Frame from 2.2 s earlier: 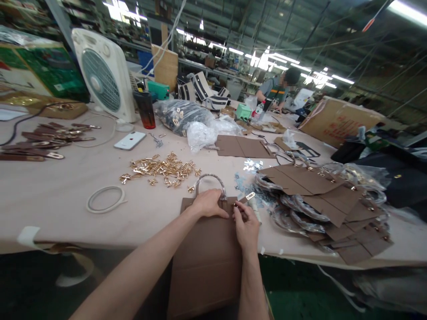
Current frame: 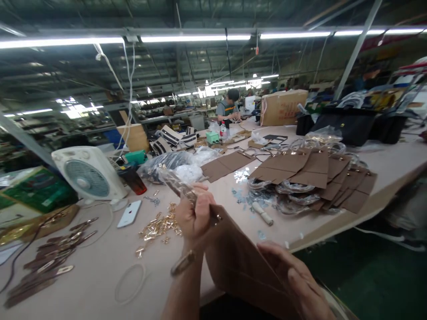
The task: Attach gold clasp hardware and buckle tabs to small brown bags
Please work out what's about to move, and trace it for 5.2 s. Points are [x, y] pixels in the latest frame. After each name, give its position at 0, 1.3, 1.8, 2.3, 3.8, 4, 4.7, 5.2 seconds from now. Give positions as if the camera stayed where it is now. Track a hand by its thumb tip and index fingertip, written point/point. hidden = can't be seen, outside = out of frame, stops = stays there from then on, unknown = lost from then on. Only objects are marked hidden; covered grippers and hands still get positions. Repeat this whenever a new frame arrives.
brown bag panel with handle: [244, 262] [243, 265] [232, 271] [229, 262] [232, 269] [231, 272] stops
small silver backing plate: hidden hidden hidden hidden [235, 192] [224, 214] [219, 229] [218, 229]
left hand: [209, 197]/[215, 209] [208, 200]/[226, 205] [189, 219]/[203, 217] [221, 236]/[219, 220] [228, 236]/[219, 222] stops
right hand: [286, 267]/[264, 240] [268, 217]/[265, 195] [243, 221]/[244, 211] [242, 220]/[243, 214] [235, 194]/[238, 195] [225, 212]/[227, 214] [221, 225]/[220, 228] [222, 228]/[221, 231]

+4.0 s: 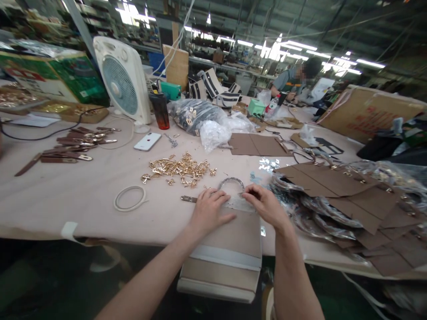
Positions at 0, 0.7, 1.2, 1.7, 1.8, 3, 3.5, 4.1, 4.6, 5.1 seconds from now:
small silver backing plate: [242, 195] [229, 204] [229, 204] [228, 202] [228, 202] [230, 206] stops
small silver backing plate: hidden hidden hidden hidden hidden [258, 190] [268, 203] [261, 215] [260, 214] [253, 211]
left hand: [234, 216]/[232, 197] [234, 215]/[231, 199] [234, 213]/[231, 199] [233, 212]/[230, 198] [233, 212]/[230, 198] [233, 213]/[231, 196] [257, 224]/[253, 210] [259, 218]/[254, 214] [260, 223]/[254, 209] [261, 223]/[254, 209]
right hand: [245, 193]/[246, 196] [232, 202]/[229, 204] [232, 205]/[229, 208] [232, 205]/[229, 206] [232, 204]/[229, 206] [261, 191]/[260, 192] [273, 205]/[272, 201] [267, 209]/[266, 207] [265, 212]/[263, 212] [256, 212]/[256, 212]

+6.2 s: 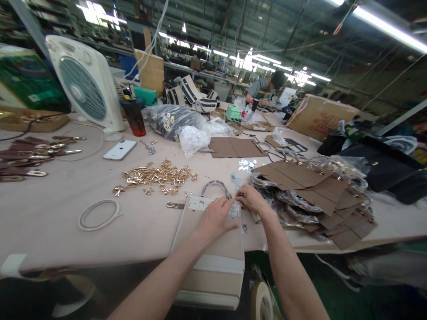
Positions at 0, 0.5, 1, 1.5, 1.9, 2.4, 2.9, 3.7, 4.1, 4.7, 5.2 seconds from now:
brown bag panel with handle: [210, 249] [204, 253] [200, 252] [200, 255] [201, 253] [201, 252] [200, 253] [202, 253] [206, 247] stops
tape-wrapped hand tool: hidden hidden [248, 210] [248, 210] [248, 210] [248, 210] [248, 210] [248, 210] [253, 208] [262, 204] [242, 200]
small silver backing plate: hidden [240, 192] [203, 199] [198, 199] [190, 206] stops
left hand: [236, 226]/[235, 204] [195, 215]/[195, 199] [194, 212]/[194, 208] [197, 220]/[195, 200] [195, 217]/[195, 203] [195, 216]/[194, 201] [196, 218]/[194, 200] [197, 219]/[196, 202] [197, 214]/[196, 196] [234, 230]/[237, 219] [234, 227]/[237, 219]
right hand: [237, 198]/[236, 199] [239, 196]/[240, 193] [203, 201]/[204, 196] [199, 201]/[198, 197] [192, 207]/[188, 204] [192, 208]/[189, 204] [192, 209]/[189, 205] [192, 209]/[188, 207] [241, 193]/[239, 187] [264, 197]/[260, 193] [254, 183]/[248, 191]

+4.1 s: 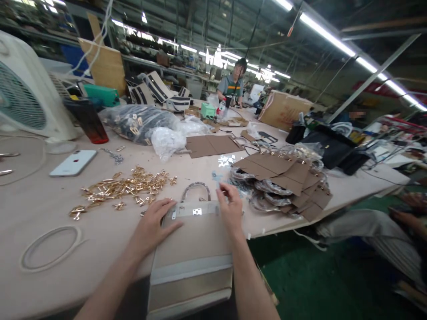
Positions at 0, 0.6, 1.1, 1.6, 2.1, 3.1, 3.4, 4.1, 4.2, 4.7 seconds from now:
tape-wrapped hand tool: [234, 203] [241, 198] [222, 198] [217, 201] [218, 209] [216, 212] [216, 217] [219, 203] stops
left hand: [178, 222]/[175, 203] [219, 229]/[220, 217] [218, 226]/[221, 217] [218, 225]/[220, 218] [219, 220]/[214, 204] stops
right hand: [220, 191]/[219, 185] [242, 191]/[239, 188] [232, 179]/[228, 188] [221, 185]/[220, 195] [224, 198]/[221, 208] [228, 200]/[225, 212] [226, 207]/[223, 218] [231, 185]/[227, 197] [229, 187]/[226, 199] [228, 190]/[226, 204]

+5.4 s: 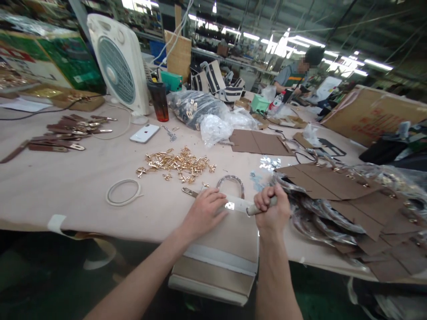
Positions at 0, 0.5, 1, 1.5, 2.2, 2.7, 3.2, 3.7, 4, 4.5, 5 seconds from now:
tape-wrapped hand tool: [262, 206] [242, 208] [237, 210] [234, 204] [245, 194] [235, 194] [233, 201] [229, 200] [229, 200] [233, 202] [225, 207]
right hand: [280, 185]/[273, 197] [257, 194]/[250, 207] [252, 203]/[245, 214] [245, 192]/[237, 203] [256, 173]/[252, 184] [242, 174]/[239, 185] [240, 185]/[236, 198] [237, 184]/[235, 198] [239, 183]/[236, 198] [243, 184]/[238, 198] [230, 191]/[226, 205]

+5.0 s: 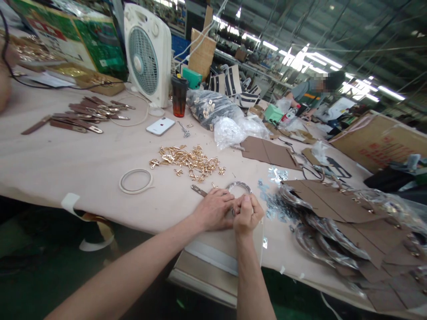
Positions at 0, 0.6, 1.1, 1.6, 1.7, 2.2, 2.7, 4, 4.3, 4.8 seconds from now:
tape-wrapped hand tool: [239, 212] [243, 200] [238, 198] [237, 202] [238, 202] [268, 214] [250, 206] [230, 195] [231, 191] [220, 194]
left hand: [236, 220]/[238, 208] [240, 225]/[240, 204] [239, 222]/[240, 206] [237, 221]/[237, 208] [238, 222]/[238, 208] [238, 223]/[242, 198] [213, 198]/[220, 190] [216, 204]/[223, 198] [219, 211]/[222, 194] [218, 209]/[222, 198]
right hand: [246, 197]/[240, 210] [256, 180]/[250, 191] [243, 185]/[239, 198] [242, 188]/[239, 203] [246, 189]/[242, 204] [289, 201]/[278, 211] [277, 190]/[264, 201] [228, 182]/[221, 193] [247, 175]/[238, 184] [232, 178]/[225, 190]

